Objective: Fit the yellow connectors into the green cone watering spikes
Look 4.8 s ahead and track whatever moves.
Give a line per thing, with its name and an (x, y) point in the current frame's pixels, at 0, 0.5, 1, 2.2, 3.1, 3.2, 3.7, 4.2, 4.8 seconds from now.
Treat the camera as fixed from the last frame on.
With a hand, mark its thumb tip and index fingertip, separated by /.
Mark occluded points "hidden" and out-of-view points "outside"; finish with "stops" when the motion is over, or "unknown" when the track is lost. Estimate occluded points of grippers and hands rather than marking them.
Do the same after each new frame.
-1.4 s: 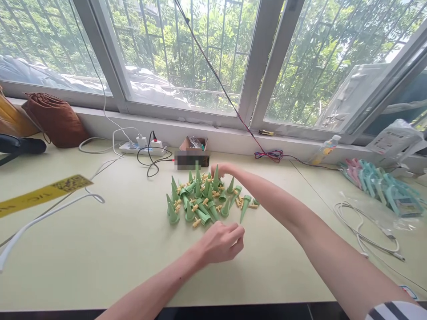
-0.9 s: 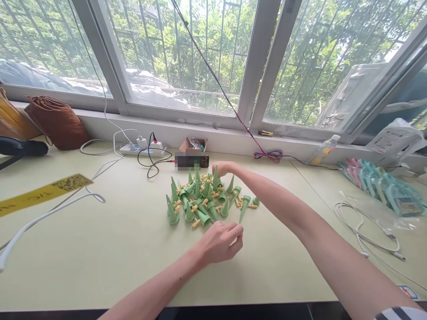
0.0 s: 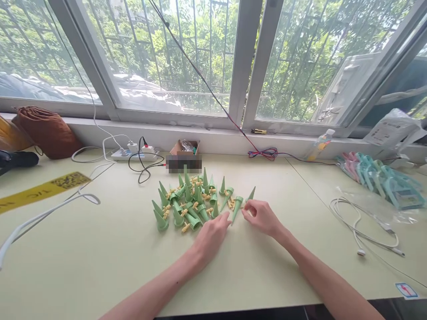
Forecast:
green cone watering spike: (236, 208) (236, 208) (236, 208) (234, 208) (230, 222) (229, 219) (234, 228) (236, 231) (237, 232)
left hand: (229, 221)/(229, 228) (226, 222)/(230, 216) (224, 222)/(227, 225) (231, 231)/(231, 239) (232, 228)/(232, 214) (229, 226)/(232, 212) (233, 234)/(239, 224) (234, 237)/(240, 226) (236, 239)/(243, 229)
right hand: (245, 211)/(247, 214) (245, 214)/(246, 216) (246, 205)/(248, 212) (243, 205)/(241, 205) (242, 214)/(240, 215) (242, 212)/(242, 214) (254, 189)/(255, 196) (256, 188)/(258, 185) (236, 195)/(233, 189)

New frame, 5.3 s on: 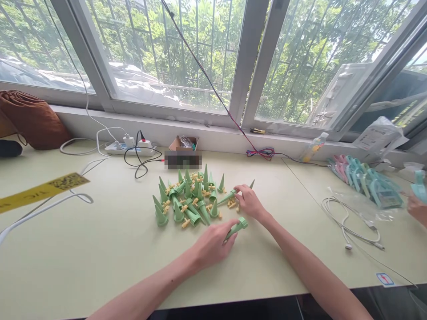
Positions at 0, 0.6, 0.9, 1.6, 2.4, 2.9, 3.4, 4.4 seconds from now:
green cone watering spike: (237, 228) (237, 228) (237, 228) (237, 229) (232, 220) (233, 221) (231, 222) (233, 218)
green cone watering spike: (228, 197) (229, 197) (230, 195) (239, 190) (238, 202) (236, 202) (240, 199) (240, 199)
left hand: (234, 234)/(241, 226) (234, 235)/(240, 227) (234, 235)/(241, 226) (234, 234)/(240, 227) (229, 226)/(232, 219) (230, 228)/(233, 220) (229, 227)/(232, 219) (218, 214)/(217, 214)
right hand: (237, 194)/(232, 191) (238, 192)/(231, 190) (237, 191)/(231, 189) (244, 190)/(244, 188) (243, 196)/(240, 195) (240, 197)/(240, 195) (243, 193)/(245, 196) (241, 206)/(235, 206)

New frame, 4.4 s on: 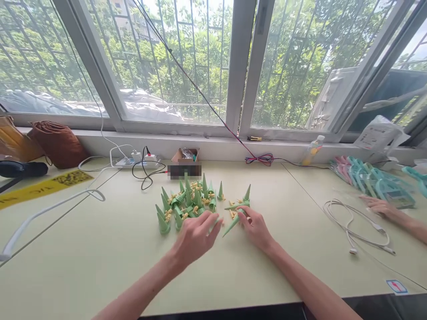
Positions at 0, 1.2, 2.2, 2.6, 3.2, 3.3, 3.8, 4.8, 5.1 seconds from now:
green cone watering spike: (233, 224) (233, 233) (234, 232) (233, 233) (238, 221) (239, 220) (234, 225) (233, 224) (234, 222)
left hand: (216, 220)/(216, 220) (184, 174)/(174, 158) (185, 174)/(177, 158) (178, 166)/(172, 157) (234, 219)/(239, 216) (239, 218)/(241, 214) (240, 225)/(235, 211) (239, 222)/(234, 214) (238, 221)/(233, 211)
right hand: (240, 212)/(235, 212) (237, 218)/(233, 220) (236, 217)/(233, 221) (236, 217)/(233, 222) (242, 211)/(236, 212) (244, 210)/(237, 211) (244, 209)/(240, 209) (240, 207)/(239, 211) (244, 209)/(244, 211)

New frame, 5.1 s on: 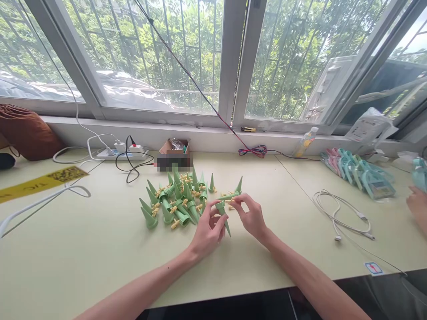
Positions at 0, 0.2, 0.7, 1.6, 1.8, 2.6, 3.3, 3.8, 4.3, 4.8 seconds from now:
yellow connector: (230, 203) (228, 204) (227, 207) (227, 208) (226, 208) (227, 211) (226, 209) (227, 213) stops
right hand: (234, 202)/(234, 204) (232, 205)/(232, 208) (233, 207)/(231, 209) (232, 207)/(232, 208) (231, 209)/(232, 210) (232, 210)/(231, 215) (231, 210)/(227, 212) (232, 208)/(235, 219) (230, 207)/(233, 217) (229, 211)/(230, 216)

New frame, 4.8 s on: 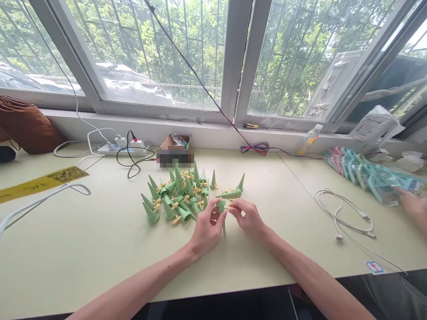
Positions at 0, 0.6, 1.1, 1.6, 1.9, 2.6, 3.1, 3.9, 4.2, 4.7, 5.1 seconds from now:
green cone watering spike: (222, 213) (226, 219) (223, 215) (225, 219) (223, 217) (225, 219) (227, 227) (228, 226) (229, 225) (227, 223) (225, 223)
yellow connector: (227, 209) (232, 215) (227, 208) (230, 211) (228, 209) (231, 215) (230, 217) (232, 218) (233, 219) (231, 214) (229, 215)
left hand: (227, 212)/(225, 202) (229, 219)/(231, 210) (229, 210)/(224, 204) (230, 216)/(227, 207) (228, 212)/(224, 206) (227, 220)/(228, 211) (230, 216)/(224, 218) (232, 223)/(228, 221) (233, 229)/(232, 224) (232, 220)/(228, 218) (228, 214)/(223, 215)
right hand: (230, 207)/(231, 213) (232, 203)/(239, 218) (229, 209)/(228, 209) (232, 207)/(233, 214) (231, 210)/(228, 211) (232, 207)/(238, 221) (231, 217)/(235, 221) (233, 211)/(244, 221) (233, 209)/(242, 222) (231, 210)/(242, 221) (232, 215)/(232, 219)

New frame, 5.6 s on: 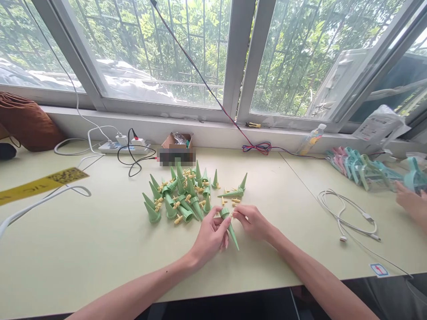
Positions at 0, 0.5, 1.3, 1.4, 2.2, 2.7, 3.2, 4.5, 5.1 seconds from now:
left hand: (233, 217)/(228, 216) (232, 224)/(232, 219) (230, 214)/(227, 213) (230, 215)/(227, 213) (236, 230)/(235, 227) (231, 215)/(227, 214) (232, 220)/(232, 218) (234, 226)/(234, 226) (231, 213)/(227, 212)
right hand: (234, 212)/(241, 222) (234, 210)/(242, 223) (234, 218)/(232, 216) (233, 218)/(233, 218) (234, 210)/(245, 223) (234, 215)/(233, 216) (234, 212)/(240, 224) (235, 208)/(243, 224) (235, 210)/(234, 214)

